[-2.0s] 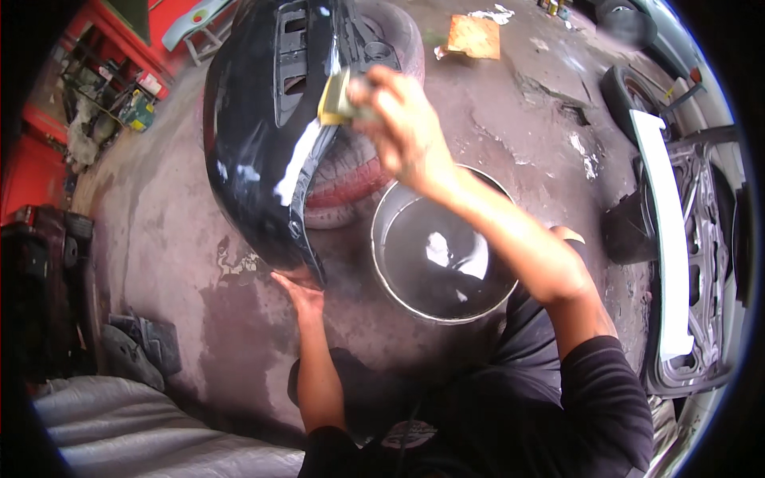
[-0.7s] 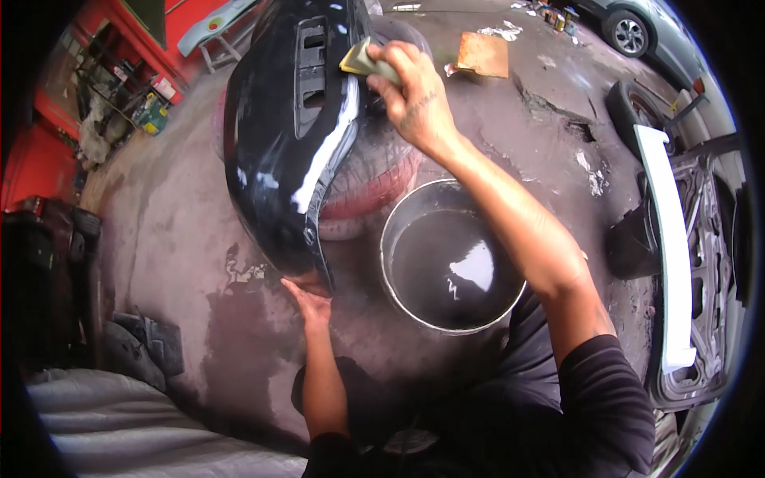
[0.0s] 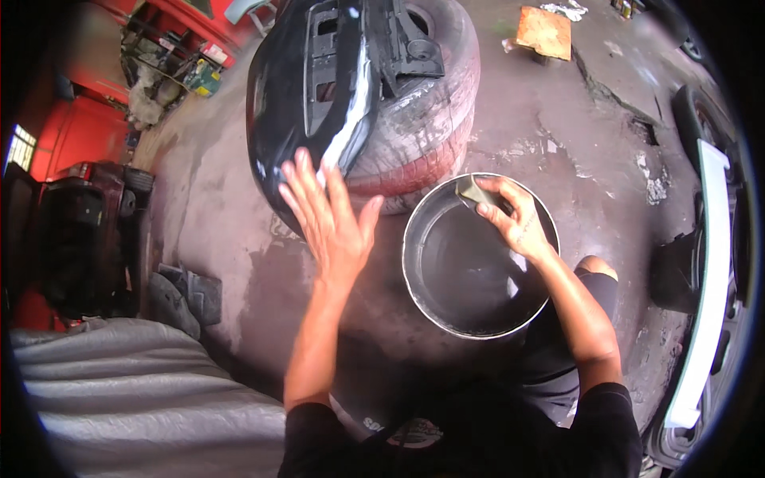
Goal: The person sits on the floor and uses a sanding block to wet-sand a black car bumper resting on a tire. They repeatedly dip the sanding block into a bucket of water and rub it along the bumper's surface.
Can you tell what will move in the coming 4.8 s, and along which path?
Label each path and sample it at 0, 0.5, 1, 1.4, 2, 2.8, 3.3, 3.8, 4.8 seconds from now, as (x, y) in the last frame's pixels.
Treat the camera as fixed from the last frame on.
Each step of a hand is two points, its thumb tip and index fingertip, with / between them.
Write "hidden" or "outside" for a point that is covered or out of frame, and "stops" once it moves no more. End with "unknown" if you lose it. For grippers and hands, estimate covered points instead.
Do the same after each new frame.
sanding block wrapped in sandpaper: (476, 192) (477, 216) (512, 244) (454, 182) (371, 63) (377, 114) (399, 48) (368, 109) (372, 112)
left hand: (376, 198)/(325, 156) (390, 47)/(381, 19) (386, 253)/(386, 229) (314, 257)/(329, 260) (323, 255)/(342, 247) stops
right hand: (475, 210)/(476, 183) (483, 229)/(481, 211) (494, 258)/(491, 253) (455, 202)/(453, 173) (413, 83)/(356, 66) (408, 126)/(375, 99) (412, 72)/(392, 39) (407, 109)/(362, 87) (417, 112)/(355, 96)

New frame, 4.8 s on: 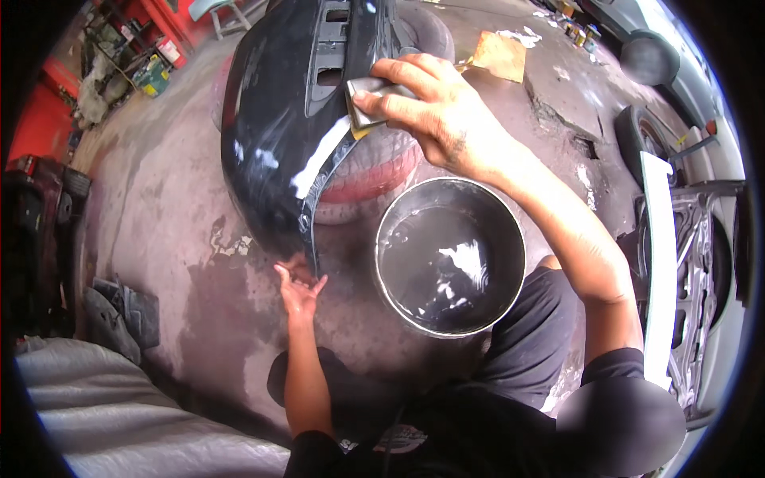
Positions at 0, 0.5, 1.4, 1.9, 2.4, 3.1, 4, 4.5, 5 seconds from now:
sanding block wrapped in sandpaper: (373, 103) (409, 83) (318, 178) (368, 87) (323, 182) (334, 167) (381, 92) (328, 181) (370, 118)
right hand: (413, 109)/(363, 82) (436, 86)/(369, 52) (353, 183)/(312, 169) (382, 129)/(346, 104) (365, 185)/(318, 174) (372, 181)/(323, 164) (396, 119)/(363, 94) (360, 191)/(328, 174) (385, 149)/(362, 125)

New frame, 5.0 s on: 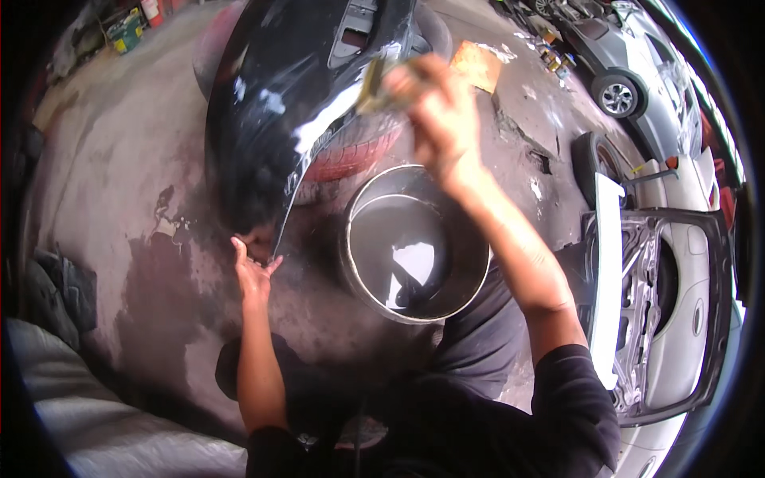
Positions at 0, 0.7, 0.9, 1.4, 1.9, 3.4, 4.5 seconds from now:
sanding block wrapped in sandpaper: (385, 86) (344, 122) (321, 148) (323, 150) (367, 89) (346, 102) (347, 111)
right hand: (388, 120)/(379, 90) (358, 161)/(334, 133) (349, 168)/(324, 144) (351, 171)/(323, 145) (375, 135)/(358, 104) (377, 134)/(341, 103) (372, 145)/(335, 118)

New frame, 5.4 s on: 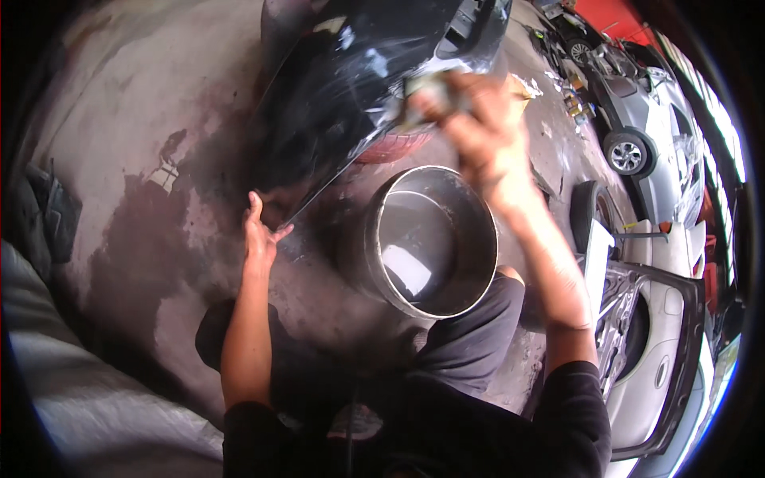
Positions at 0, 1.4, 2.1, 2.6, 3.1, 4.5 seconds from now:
sanding block wrapped in sandpaper: (427, 99) (358, 151) (356, 147) (358, 168) (448, 191) (437, 191)
left hand: (251, 191)/(255, 198) (254, 193)/(254, 202) (253, 191)/(256, 199) (252, 191)/(259, 196) (366, 231)/(364, 226) (362, 155)/(322, 109)
right hand: (441, 135)/(419, 102) (387, 178)/(359, 143) (382, 172)/(356, 137) (380, 201)/(354, 162) (453, 201)/(448, 184) (439, 199)/(437, 183)

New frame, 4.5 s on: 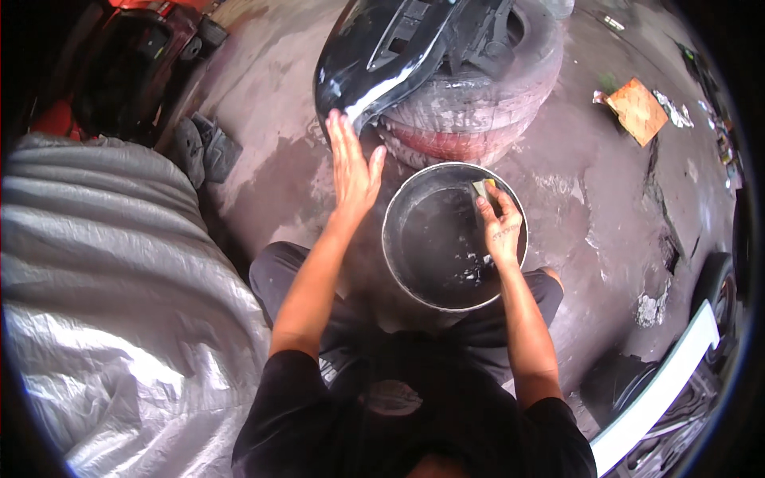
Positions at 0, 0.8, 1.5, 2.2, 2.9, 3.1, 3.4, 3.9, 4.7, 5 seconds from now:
sanding block wrapped in sandpaper: (484, 191) (483, 197) (475, 220) (431, 130) (368, 114) (387, 102) (369, 128) (367, 125) (349, 139) (349, 135)
left hand: (383, 147)/(342, 115) (429, 128)/(377, 95) (449, 140)/(420, 91) (340, 160)/(364, 168) (344, 163)/(367, 161) (343, 164)/(364, 162) stops
right hand: (480, 199)/(490, 185) (478, 205)/(486, 191) (470, 227)/(481, 212) (429, 153)/(437, 124) (382, 134)/(365, 120) (388, 147)/(375, 112) (391, 150)/(364, 129) (375, 156)/(359, 137) (369, 164)/(348, 140) (365, 164)/(347, 139)

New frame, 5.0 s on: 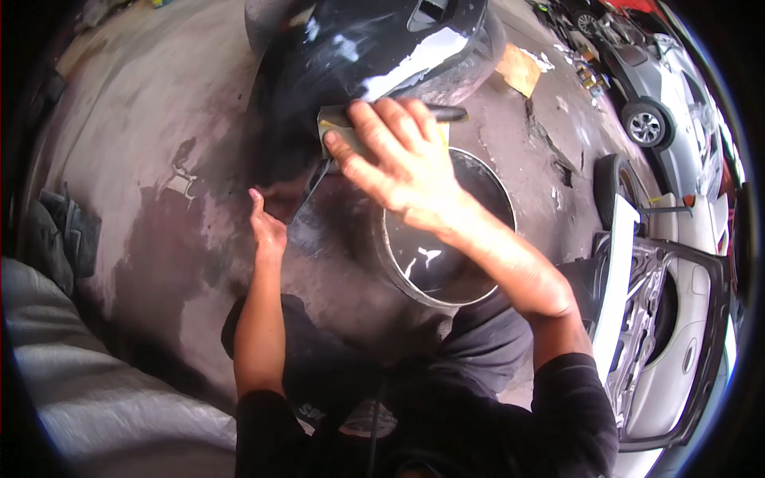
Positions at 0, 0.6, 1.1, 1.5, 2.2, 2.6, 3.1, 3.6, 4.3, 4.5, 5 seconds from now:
sanding block wrapped in sandpaper: (341, 129) (424, 65) (345, 131) (395, 95) (350, 136) (365, 117) (457, 58) (365, 107) (415, 96) (365, 132) (437, 88)
right hand: (368, 169)/(347, 134) (401, 132)/(399, 84) (366, 167)/(349, 141) (395, 138)/(399, 99) (367, 162)/(362, 141) (383, 151)/(379, 119) (426, 99)/(443, 69) (380, 134)/(387, 104) (404, 116)/(411, 53) (364, 156)/(322, 118) (427, 109)/(437, 47)

